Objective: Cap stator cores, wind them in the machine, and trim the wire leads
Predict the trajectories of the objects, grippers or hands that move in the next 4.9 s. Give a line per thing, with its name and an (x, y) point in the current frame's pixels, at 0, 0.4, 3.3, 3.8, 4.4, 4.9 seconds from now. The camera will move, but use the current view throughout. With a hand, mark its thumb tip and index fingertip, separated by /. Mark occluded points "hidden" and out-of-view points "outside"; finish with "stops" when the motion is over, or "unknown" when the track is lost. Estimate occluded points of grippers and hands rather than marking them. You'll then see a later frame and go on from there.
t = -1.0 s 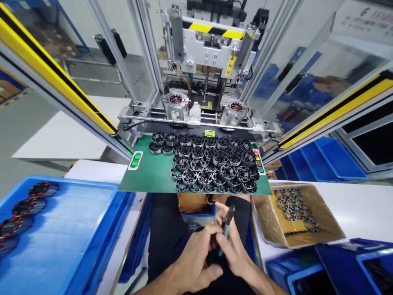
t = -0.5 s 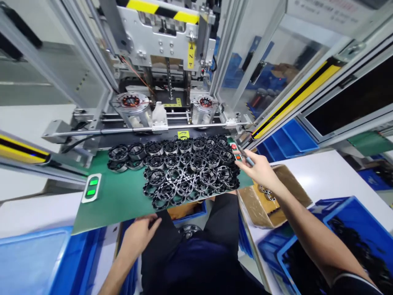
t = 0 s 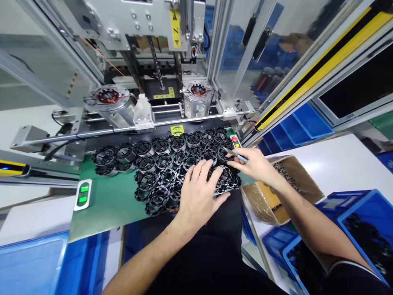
blue-handled wire cutters: (238, 157) (236, 157) (119, 82) (112, 110) (93, 182) (155, 187)
left hand: (223, 189)/(220, 169) (224, 181)/(221, 169) unknown
right hand: (227, 161)/(227, 159) (229, 163)/(228, 161) (115, 93)/(115, 79) unknown

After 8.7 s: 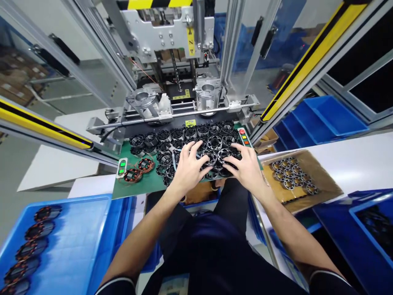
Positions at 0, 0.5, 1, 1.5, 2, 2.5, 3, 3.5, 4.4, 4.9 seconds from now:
copper-wound stator: (132, 175) (132, 175) (132, 175) (132, 175) (132, 175) (132, 175) (132, 175) (132, 175) (132, 179) (117, 188)
unwound stator core with black caps: (204, 160) (197, 189) (175, 196) (161, 177) (146, 175) (134, 176) (138, 175) (145, 185) (141, 90) (141, 92)
unwound stator core with black caps: (232, 159) (219, 172) (190, 176) (207, 74) (200, 82) (207, 83) (204, 87) (201, 91) stops
left hand: (210, 166)/(208, 162) (210, 206)/(198, 199) (191, 211)/(178, 204) (164, 185)/(154, 171) (136, 178)/(148, 166) (118, 180)/(144, 165) (122, 179)/(142, 175) (139, 192)/(154, 171) (141, 177)/(130, 175) (131, 179)/(122, 178)
right hand: (225, 163)/(224, 162) (214, 165)/(210, 155) (190, 176)/(186, 165) (203, 89)/(208, 69) (200, 81)/(215, 82) (212, 91)/(213, 81) (188, 74)/(190, 72) (144, 202)/(126, 190) (143, 103)/(139, 89) (144, 104)/(140, 92)

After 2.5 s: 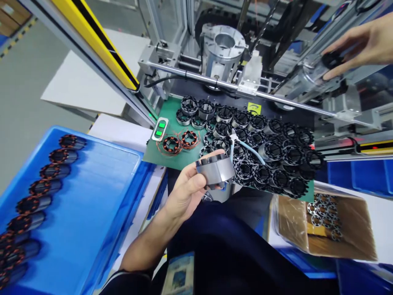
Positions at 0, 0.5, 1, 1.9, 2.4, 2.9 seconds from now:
copper-wound stator: (171, 145) (171, 145) (171, 145) (170, 147) (157, 154) (164, 154)
unwound stator core with black caps: (216, 170) (214, 168) (223, 187) (232, 26) (228, 29) hidden
unwound stator core with black caps: (332, 60) (326, 65) (320, 71) (320, 71) (320, 71) hidden
left hand: (205, 176)/(219, 153) (202, 170)/(211, 165) (219, 199)/(219, 161) (177, 147)/(166, 140) (171, 148)/(163, 143) (177, 149)/(166, 145)
right hand: (321, 76)/(326, 59) (311, 29)/(308, 28) (228, 220)/(200, 187) (223, 50)/(225, 24) (223, 53)/(223, 29) (180, 6)/(191, 28)

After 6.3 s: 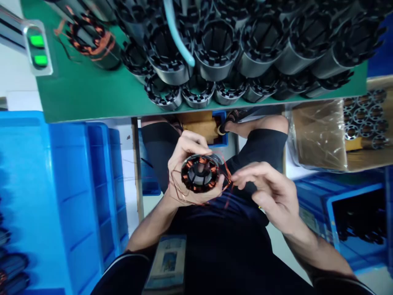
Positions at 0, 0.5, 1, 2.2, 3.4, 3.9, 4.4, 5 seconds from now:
copper-wound stator: (201, 174) (209, 171) (205, 171) (214, 186) (212, 184) (230, 199) (230, 194) (247, 207)
left hand: (235, 187)/(209, 153) (213, 182)/(227, 161) (221, 188)/(213, 158) (233, 199)/(220, 172) (217, 184)/(217, 172) (240, 200)/(237, 185) (227, 180)/(236, 213) (262, 207)/(258, 208)
right hand: (250, 194)/(240, 179) (230, 203)/(232, 201) (221, 208)/(223, 209) (267, 188)/(268, 189) (239, 165)/(233, 148) (237, 181)/(233, 183) (251, 193)/(261, 208) (267, 205)/(270, 211)

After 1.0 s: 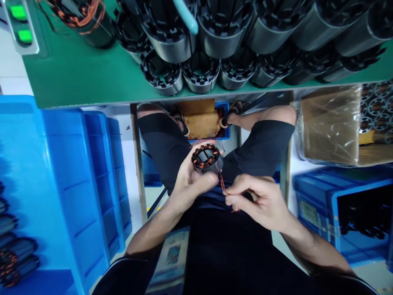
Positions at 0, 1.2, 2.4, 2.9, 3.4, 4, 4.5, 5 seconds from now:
copper-wound stator: (207, 160) (216, 176) (214, 175) (233, 191) (233, 185) (251, 199) (252, 194) (142, 179)
left hand: (223, 179)/(216, 148) (235, 190)/(223, 161) (218, 175)/(219, 163) (243, 191)/(241, 176) (230, 171)/(238, 205) (267, 200)/(261, 200) (245, 195)/(257, 200) (152, 170)/(163, 164)
right hand: (222, 200)/(224, 201) (273, 180)/(274, 181) (242, 155)/(236, 138) (241, 172)/(236, 174) (256, 185)/(265, 200) (272, 197)/(274, 203) (257, 206)/(271, 209) (198, 153)/(195, 149)

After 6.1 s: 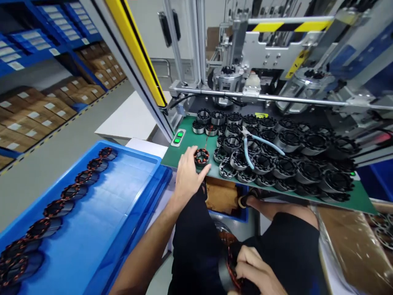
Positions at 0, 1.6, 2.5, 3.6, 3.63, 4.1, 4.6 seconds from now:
copper-wound stator: hidden hidden (233, 239) (247, 256) (247, 256) (239, 238) (250, 242)

